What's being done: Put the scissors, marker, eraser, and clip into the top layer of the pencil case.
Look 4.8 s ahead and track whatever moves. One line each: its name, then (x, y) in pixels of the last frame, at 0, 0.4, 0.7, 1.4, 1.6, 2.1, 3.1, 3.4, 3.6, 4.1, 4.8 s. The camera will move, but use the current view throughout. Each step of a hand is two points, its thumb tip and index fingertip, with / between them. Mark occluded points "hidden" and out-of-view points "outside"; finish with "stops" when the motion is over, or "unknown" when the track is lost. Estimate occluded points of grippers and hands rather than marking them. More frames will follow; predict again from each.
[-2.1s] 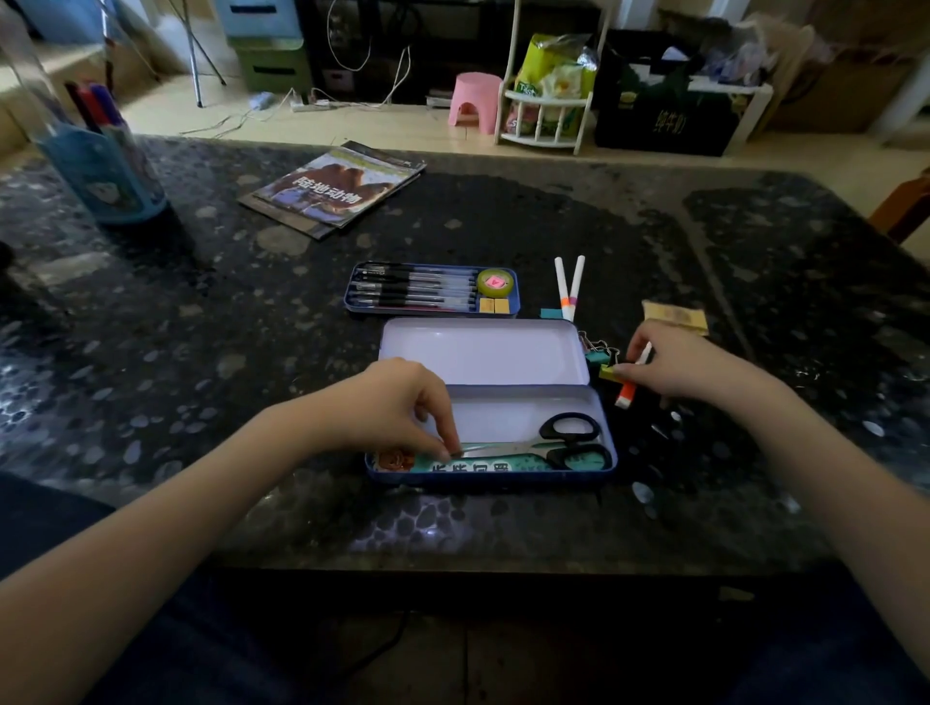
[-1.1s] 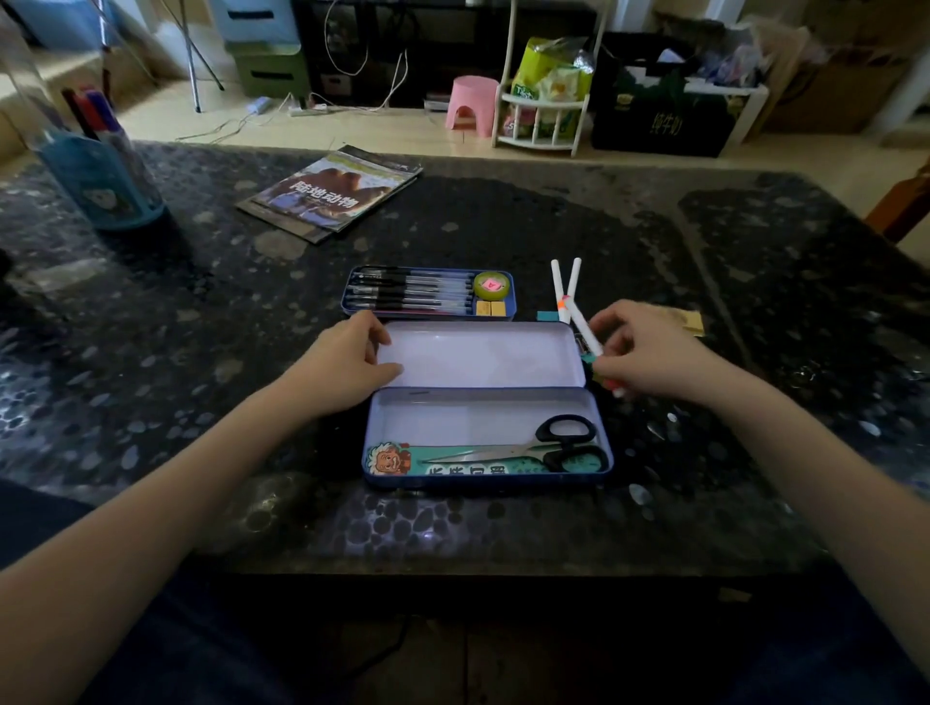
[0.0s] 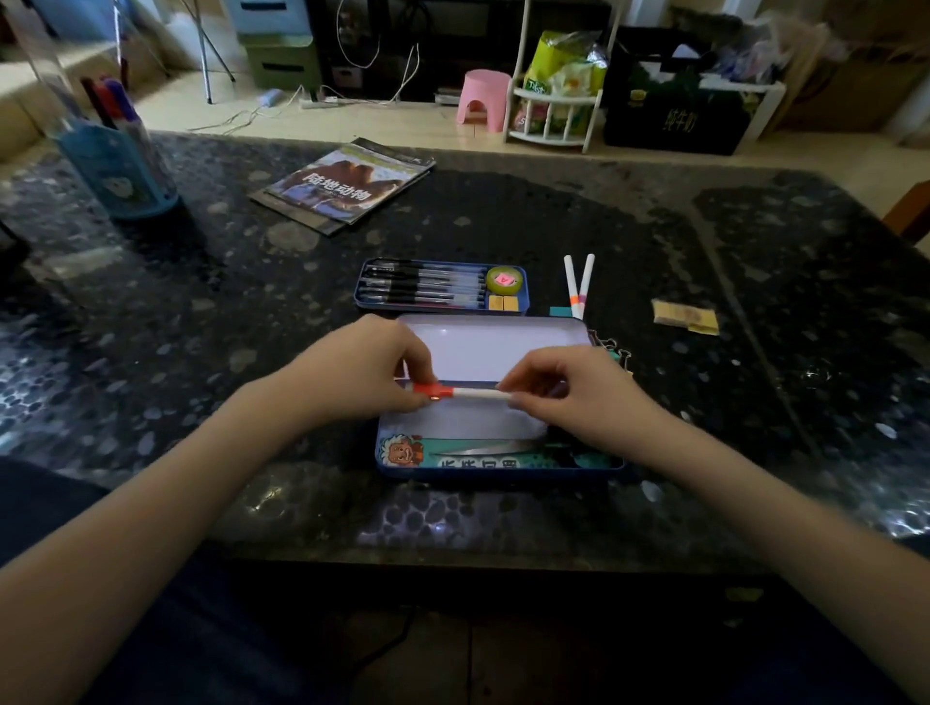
white marker with orange band: (573, 286) (573, 286) (573, 286) (573, 286) (568, 283) (535, 256) (461, 388) (455, 407) (454, 406) (460, 406) (455, 422)
white marker with purple band: (586, 285) (586, 285) (586, 285) (586, 285) (580, 261) (596, 272) (638, 297) (638, 297) (638, 297) hidden hidden
left hand: (438, 395)/(440, 385) (423, 396)/(427, 389) (405, 393)/(412, 376) (414, 398)/(422, 376) (416, 400)/(423, 377) (434, 380)/(420, 359) (435, 392)/(430, 386) (418, 400)/(410, 392) (416, 401)/(405, 392) (413, 404)/(405, 396) (423, 396)/(413, 387)
right hand: (508, 398)/(499, 390) (494, 393)/(496, 398) (484, 388)/(491, 389) (577, 289)/(585, 291) (560, 284)/(576, 279) (550, 271)/(557, 277) (516, 384)/(518, 375) (503, 407)/(500, 405) (491, 402)/(490, 402) (598, 287)/(591, 284) (612, 326)/(633, 297)

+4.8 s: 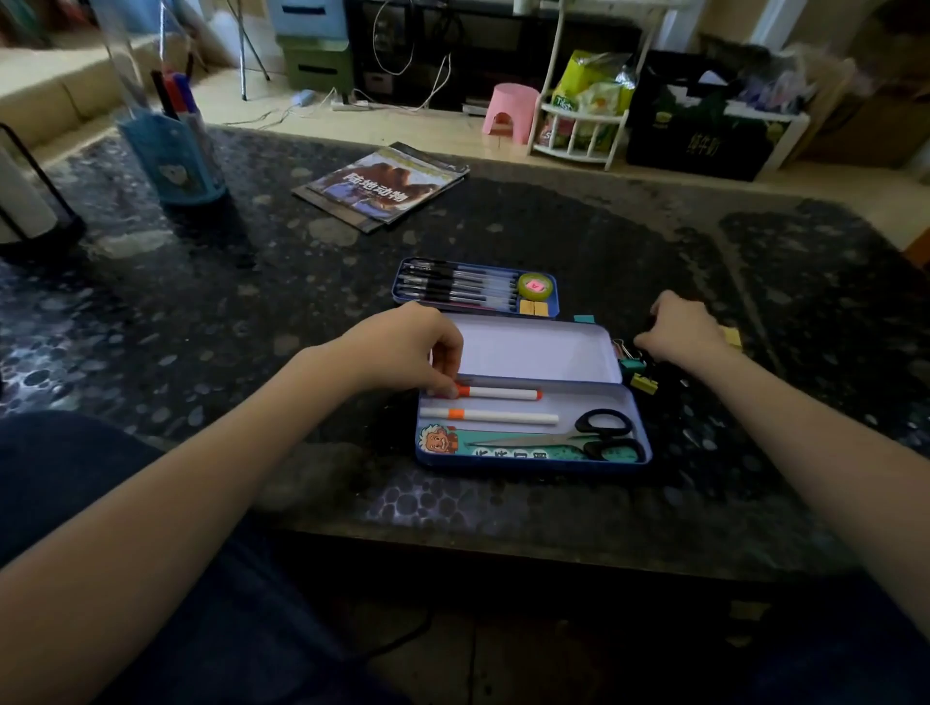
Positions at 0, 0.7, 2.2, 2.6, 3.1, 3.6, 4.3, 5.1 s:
white marker with purple band: hidden (561, 332) (499, 405) stops
yellow wrapped eraser: (731, 336) (731, 336) (731, 336) (731, 336) (731, 336) (731, 336) (692, 327) (693, 338)
left hand: (459, 390)/(451, 380) (512, 365)/(512, 352) (443, 398)/(454, 396) (456, 421)/(441, 394) (448, 409)/(442, 393) stops
right hand: (639, 337)/(660, 312) (517, 348)/(510, 350) (538, 404)/(541, 401) (528, 404)/(537, 401) (568, 367)/(574, 365) (608, 442)/(623, 429) (701, 356)/(706, 329) (685, 351)/(716, 325)

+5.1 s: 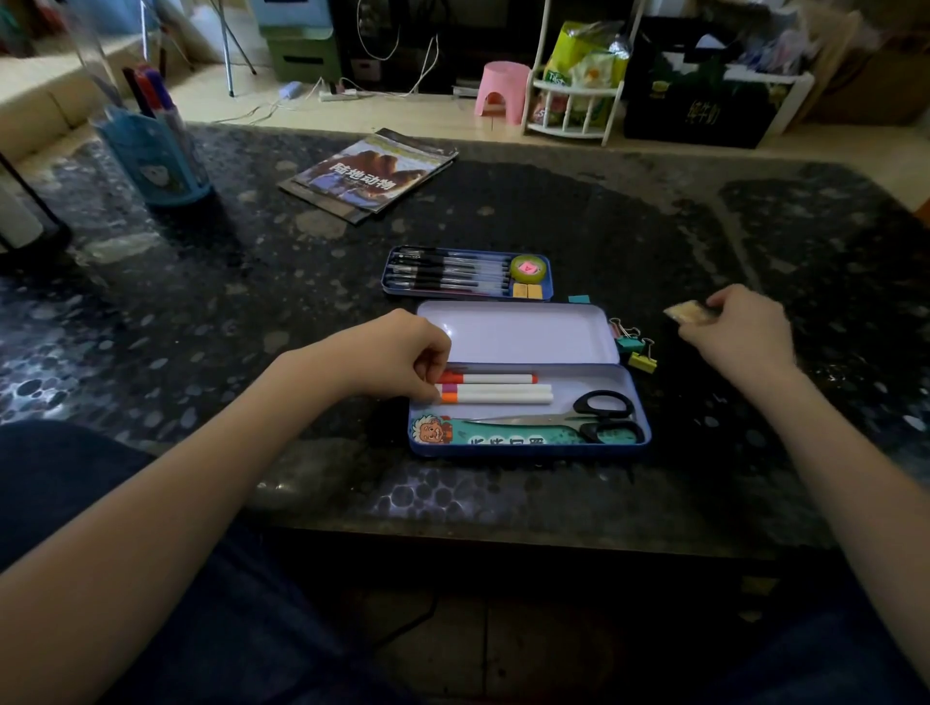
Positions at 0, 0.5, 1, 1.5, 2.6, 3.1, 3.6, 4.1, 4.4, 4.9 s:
yellow wrapped eraser: (690, 313) (477, 414) (439, 429) (457, 426) stops
yellow binder clip: (642, 362) (642, 362) (642, 362) (642, 362) (642, 362) (638, 360) (644, 347) (575, 368) (543, 429) (514, 434)
left hand: (439, 396)/(433, 382) (437, 394)/(432, 381) (436, 394)/(432, 382) (436, 394)/(433, 381) (460, 383)/(437, 374) (460, 392)/(438, 377) stops
right hand: (683, 326)/(715, 298) (481, 428)/(465, 397) (461, 422)/(445, 419) (486, 386)/(459, 390) (630, 333)/(631, 313) (628, 364)/(631, 321) (637, 352)/(623, 324) (567, 376)/(544, 364) (541, 432)/(516, 423) (522, 426)/(495, 421)

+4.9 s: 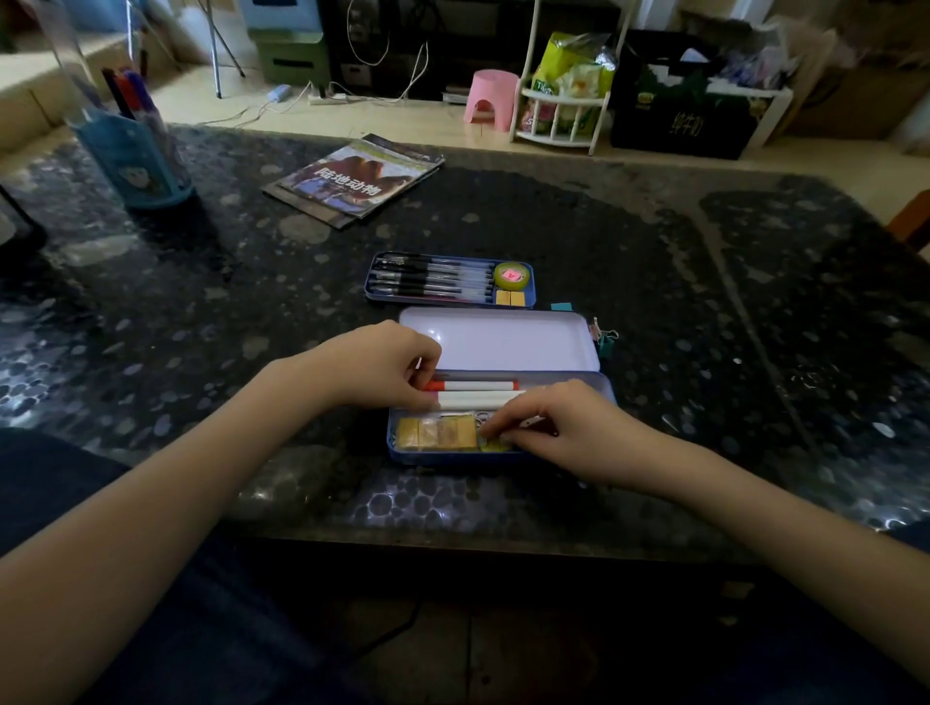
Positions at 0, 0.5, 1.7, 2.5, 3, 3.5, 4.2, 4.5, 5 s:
teal binder clip: (604, 346) (604, 346) (611, 349) (527, 434) (512, 424) (503, 402) (509, 382) (504, 382) (498, 406)
left hand: (438, 401)/(418, 384) (463, 400)/(445, 391) (464, 432)/(461, 424) (464, 431)/(458, 424) (480, 407)/(472, 407) (501, 392)/(510, 391) (502, 355)/(527, 362) (506, 366)/(522, 365) (496, 395)/(499, 388)
right hand: (502, 434)/(476, 429) (506, 439)/(484, 426) (596, 355)/(589, 322) (515, 452)/(502, 424) (501, 438)/(491, 393) (486, 410)/(484, 354) (492, 390)/(496, 334) (494, 389)/(495, 331) (508, 410)/(488, 369)

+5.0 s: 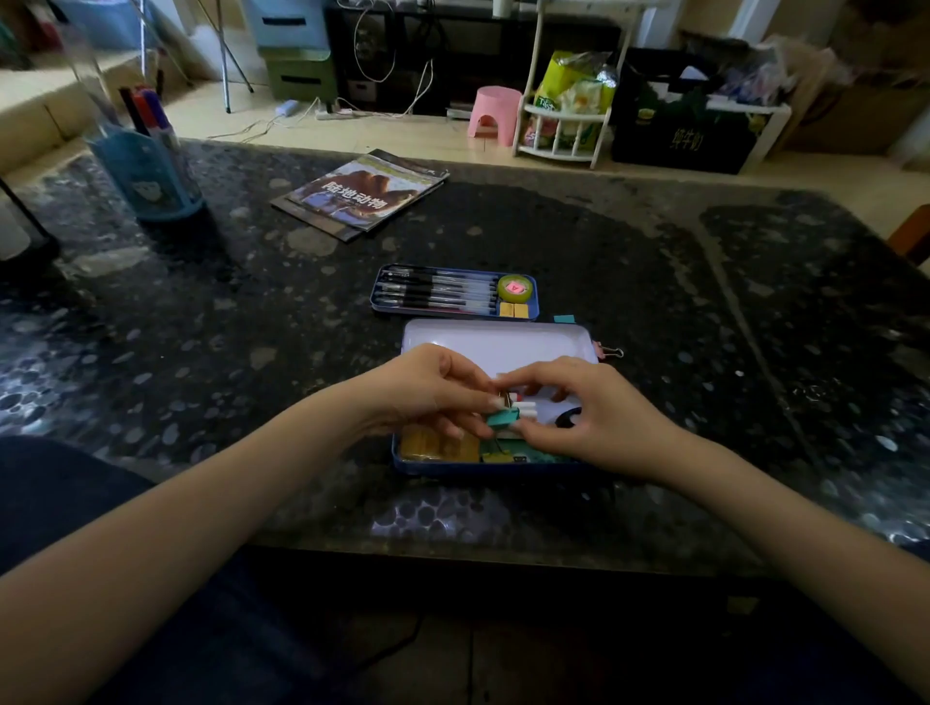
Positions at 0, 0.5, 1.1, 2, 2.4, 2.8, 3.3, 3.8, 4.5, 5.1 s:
pink binder clip: (602, 350) (602, 350) (602, 350) (602, 350) (602, 350) (602, 350) (600, 342) (599, 336) (544, 381) (523, 423)
left hand: (500, 406)/(503, 399) (489, 417)/(506, 405) (491, 412)/(500, 378) (482, 420)/(497, 407) (485, 438)/(508, 430) (490, 441)/(508, 432) (497, 441)/(510, 434) (508, 406)/(517, 403) (520, 392)/(515, 393) (508, 385)/(501, 389)
right hand: (513, 421)/(493, 380) (513, 414)/(500, 389) (517, 425)/(526, 423) (501, 434)/(487, 428) (515, 440)/(509, 433) (523, 423)/(514, 427) (606, 355)/(585, 319) (589, 334)/(584, 319) (535, 377)/(530, 361) (513, 423)/(515, 418)

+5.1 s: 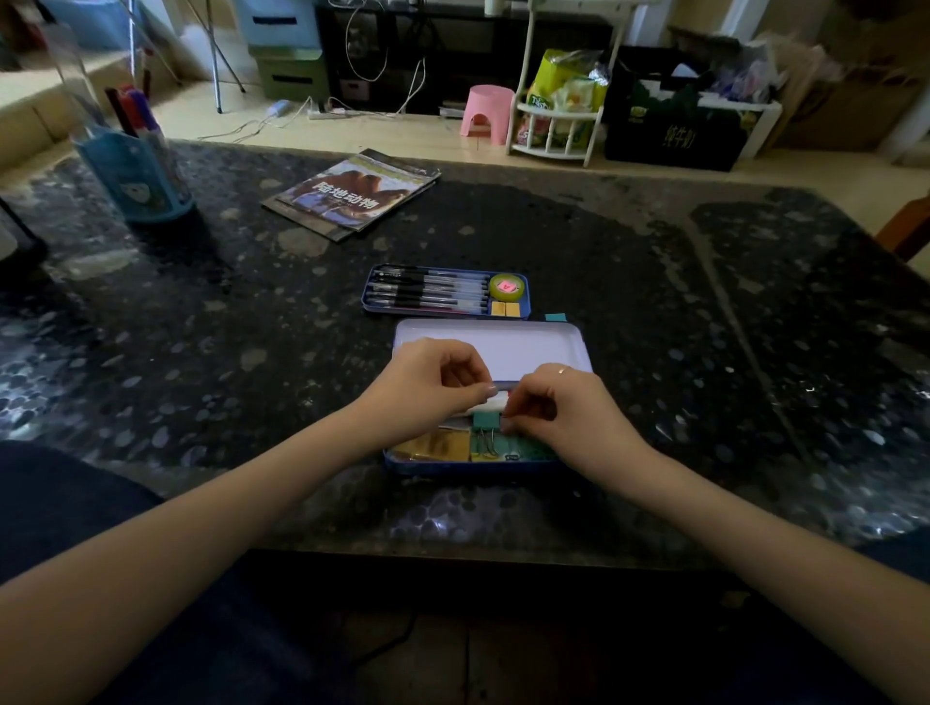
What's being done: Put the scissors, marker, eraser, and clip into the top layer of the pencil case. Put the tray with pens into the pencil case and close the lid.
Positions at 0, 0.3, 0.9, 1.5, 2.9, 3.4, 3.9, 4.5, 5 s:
blue-green binder clip: (555, 317) (554, 315) (552, 313) (551, 311) (524, 444) (509, 449) stops
left hand: (498, 384)/(491, 388) (493, 383)/(490, 385) (483, 371)/(479, 373) (483, 379)/(480, 380) (489, 405)/(493, 406) (485, 407)/(491, 407) (460, 358)/(470, 356) (397, 309)/(417, 309) (418, 277)/(432, 324)
right hand: (504, 422)/(506, 417) (528, 344)/(525, 329) (532, 284)/(525, 268) (549, 306)/(546, 317) (516, 462)/(530, 438) (521, 453)/(514, 444) (578, 362)/(554, 355) (606, 334)/(603, 316) (594, 323)/(581, 299)

